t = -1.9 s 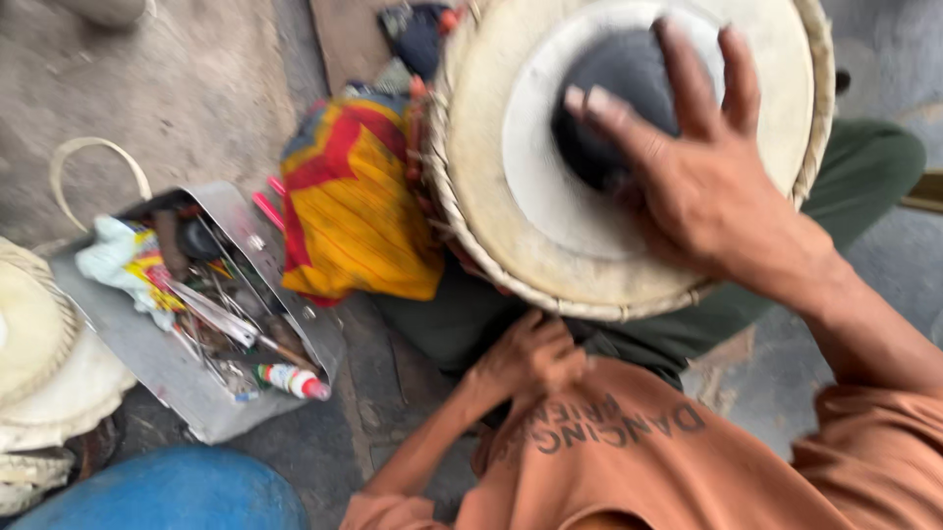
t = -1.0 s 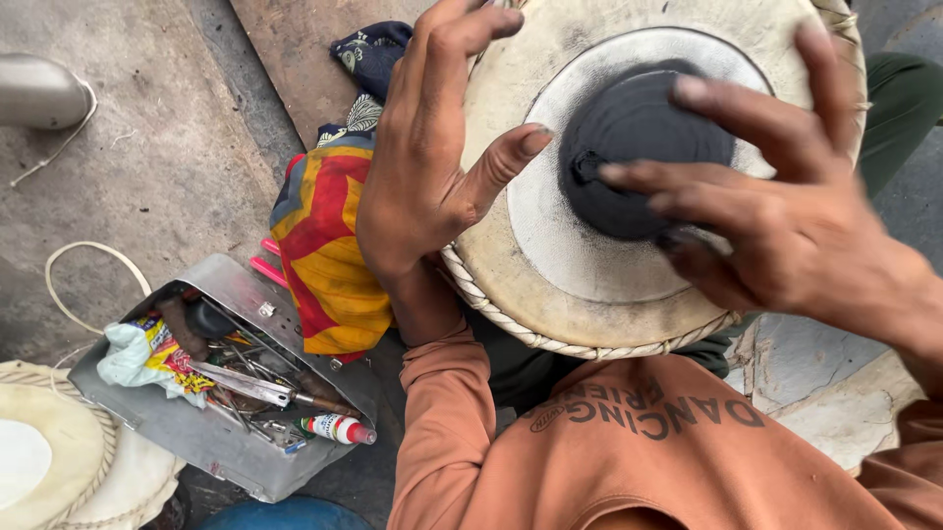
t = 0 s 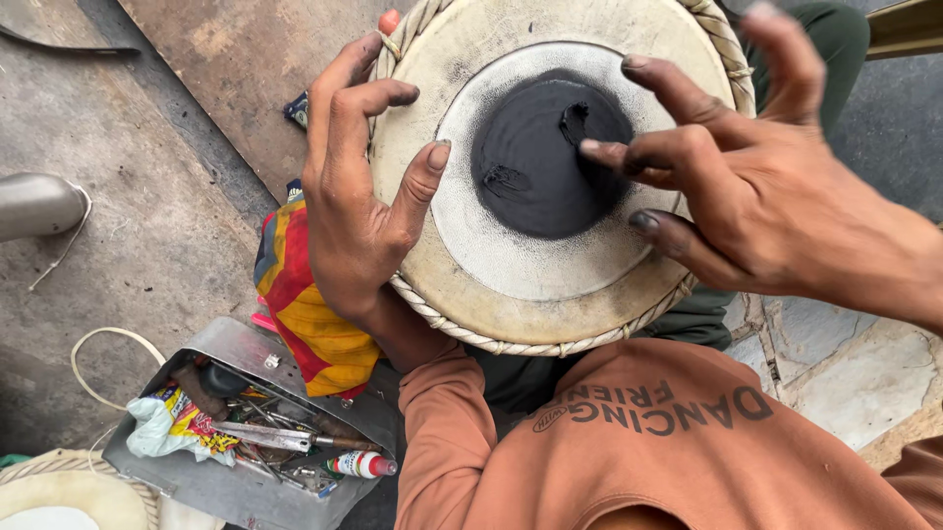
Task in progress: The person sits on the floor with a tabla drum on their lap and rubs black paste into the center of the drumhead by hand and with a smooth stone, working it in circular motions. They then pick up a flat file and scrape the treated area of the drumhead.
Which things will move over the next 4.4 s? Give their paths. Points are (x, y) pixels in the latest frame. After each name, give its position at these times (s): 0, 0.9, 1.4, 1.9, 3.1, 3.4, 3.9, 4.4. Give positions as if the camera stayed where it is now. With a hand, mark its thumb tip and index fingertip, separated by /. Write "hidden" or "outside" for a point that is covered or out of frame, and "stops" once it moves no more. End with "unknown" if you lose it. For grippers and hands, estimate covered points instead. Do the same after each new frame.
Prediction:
left hand: (445, 144)/(402, 100) (442, 139)/(402, 105) (441, 137)/(405, 105) (441, 136)/(406, 106) (448, 137)/(418, 132) (451, 141)/(412, 128) (447, 134)/(407, 140) (431, 132)/(398, 136)
right hand: (646, 213)/(614, 137) (666, 191)/(611, 116) (579, 255)/(551, 206) (638, 215)/(621, 156) (636, 146)/(587, 136) (647, 223)/(588, 213) (639, 211)/(577, 198) (618, 215)/(567, 190)

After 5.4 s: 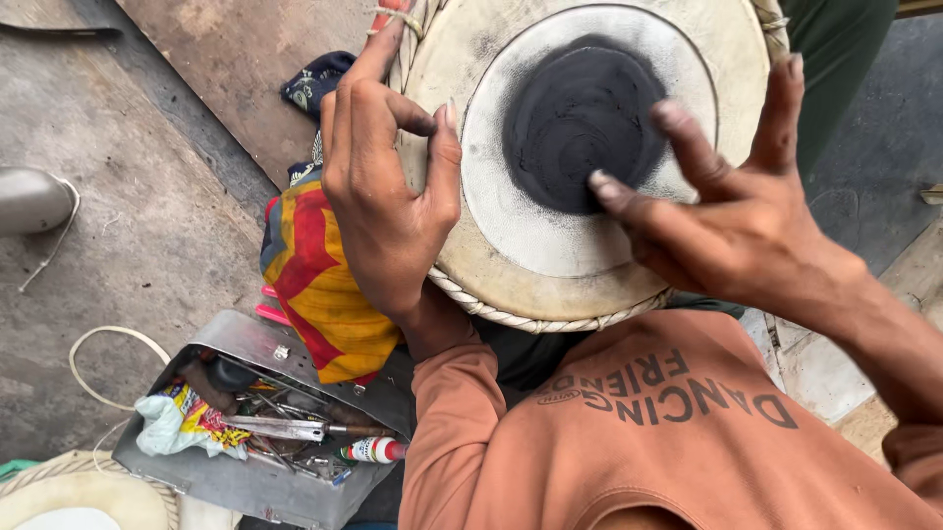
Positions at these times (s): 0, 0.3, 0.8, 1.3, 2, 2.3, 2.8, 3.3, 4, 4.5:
left hand: (443, 113)/(417, 127) (448, 113)/(420, 120) (452, 112)/(421, 124) (451, 119)/(425, 122) (438, 135)/(405, 93) (436, 122)/(410, 120) (437, 139)/(413, 146) (420, 141)/(393, 148) (474, 124)/(394, 53) (478, 121)/(399, 55)
right hand: (648, 192)/(604, 164) (656, 152)/(606, 118) (655, 144)/(609, 104) (639, 164)/(598, 131) (658, 152)/(616, 101) (610, 214)/(556, 202) (610, 220)/(576, 201) (683, 208)/(705, 195) (616, 212)/(573, 195) (618, 223)/(590, 220)

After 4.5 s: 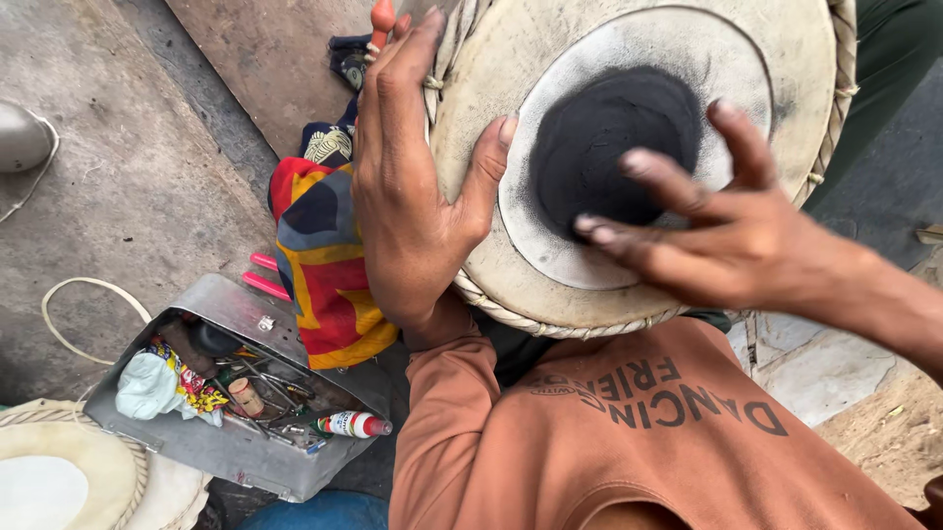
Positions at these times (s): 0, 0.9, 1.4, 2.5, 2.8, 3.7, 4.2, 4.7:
tabla drum with black center: (637, 140) (634, 141) (634, 138) (634, 134) (638, 131) (642, 132) (664, 117) (670, 116)
left hand: (505, 118)/(429, 36) (505, 114)/(428, 34) (497, 117)/(425, 39) (493, 113)/(419, 42) (501, 110)/(423, 42) (488, 132)/(411, 60) (526, 98)/(452, 5) (527, 110)/(453, 20)
right hand: (632, 236)/(604, 231) (651, 161)/(622, 130) (627, 197)/(590, 184) (659, 185)/(628, 156) (640, 173)/(613, 138) (698, 221)/(766, 157) (666, 212)/(631, 196) (684, 207)/(650, 179)

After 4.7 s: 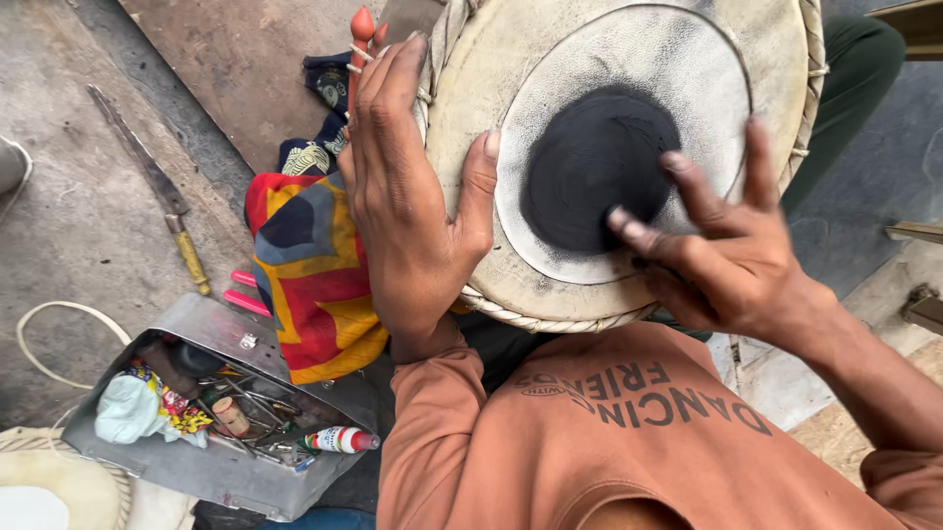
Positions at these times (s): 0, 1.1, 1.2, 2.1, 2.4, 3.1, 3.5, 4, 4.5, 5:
left hand: (486, 135)/(408, 56) (483, 138)/(402, 66) (475, 150)/(396, 79) (516, 162)/(412, 62) (512, 161)/(414, 60) (515, 164)/(414, 70) (496, 163)/(404, 69) (488, 153)/(396, 59) (488, 159)/(396, 67) (477, 171)/(376, 74)
right hand: (644, 221)/(610, 194) (667, 199)/(670, 149) (684, 213)/(696, 167) (655, 183)/(633, 146) (639, 253)/(627, 229) (651, 243)/(629, 224) (667, 186)/(645, 148) (631, 196)/(609, 173) (624, 254)/(608, 238) (690, 181)/(714, 128)

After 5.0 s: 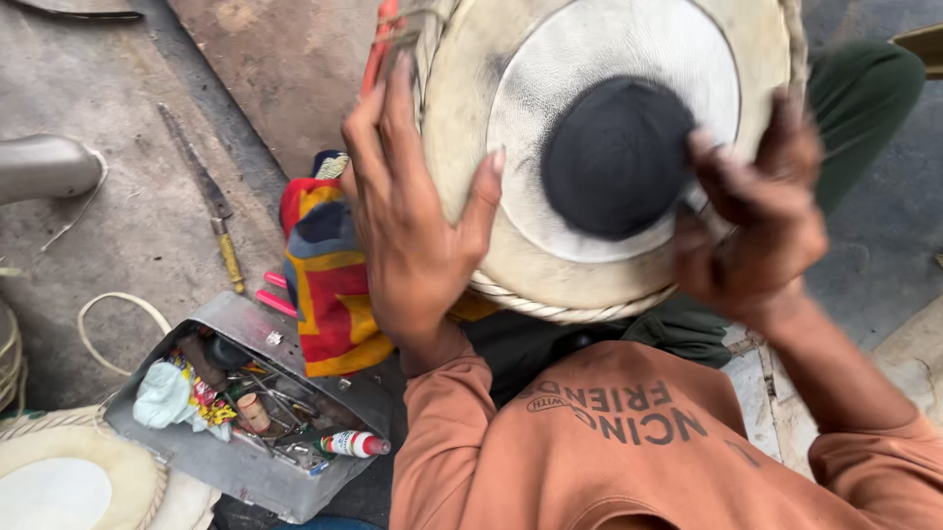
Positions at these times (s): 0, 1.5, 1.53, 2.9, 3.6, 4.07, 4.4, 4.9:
tabla drum with black center: (611, 130) (605, 120) (603, 120) (599, 122) (606, 128) (601, 125) (595, 117) (587, 134)
left hand: (484, 169)/(391, 77) (498, 150)/(449, 114) (497, 150)/(448, 113) (498, 152)/(458, 153) (501, 165)/(460, 174) (499, 155)/(460, 169) (469, 173)/(423, 183) (503, 146)/(431, 80)
right hand: (699, 185)/(720, 130) (652, 187)/(619, 141) (657, 187)/(622, 143) (693, 167)/(665, 120) (694, 177)/(667, 135) (657, 166)/(635, 123) (739, 128)/(754, 73) (657, 209)/(621, 200)

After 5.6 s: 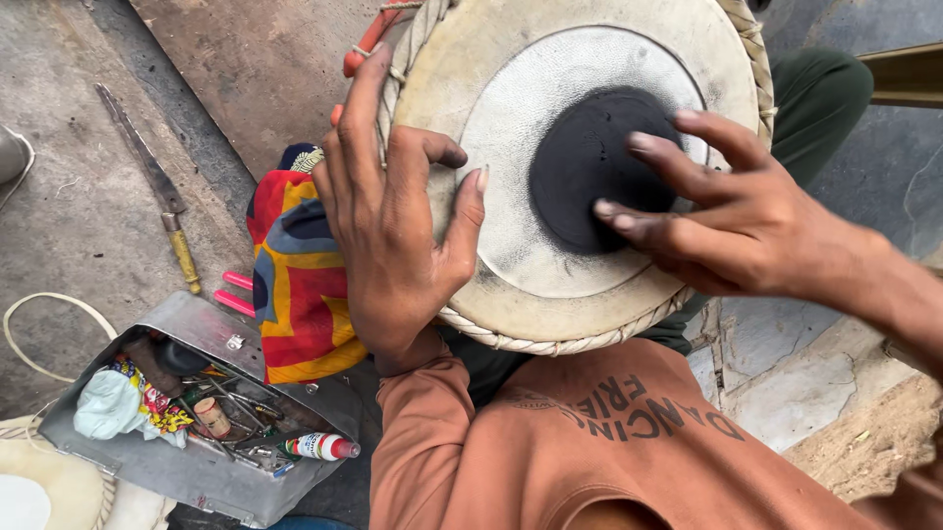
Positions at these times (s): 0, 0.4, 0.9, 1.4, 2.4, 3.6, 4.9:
tabla drum with black center: (579, 159) (581, 157) (561, 149) (575, 147) (585, 157) (589, 154) (585, 161)
left hand: (482, 179)/(442, 153) (473, 167)/(434, 161) (460, 142)/(430, 126) (460, 153)/(426, 139) (476, 163)/(437, 157) (496, 162)/(422, 93) (488, 181)/(437, 154)
right hand: (633, 232)/(614, 226) (631, 173)/(623, 166) (600, 210)/(563, 191) (610, 210)/(586, 174) (607, 234)/(577, 224) (638, 216)/(605, 204) (641, 159)/(625, 120)

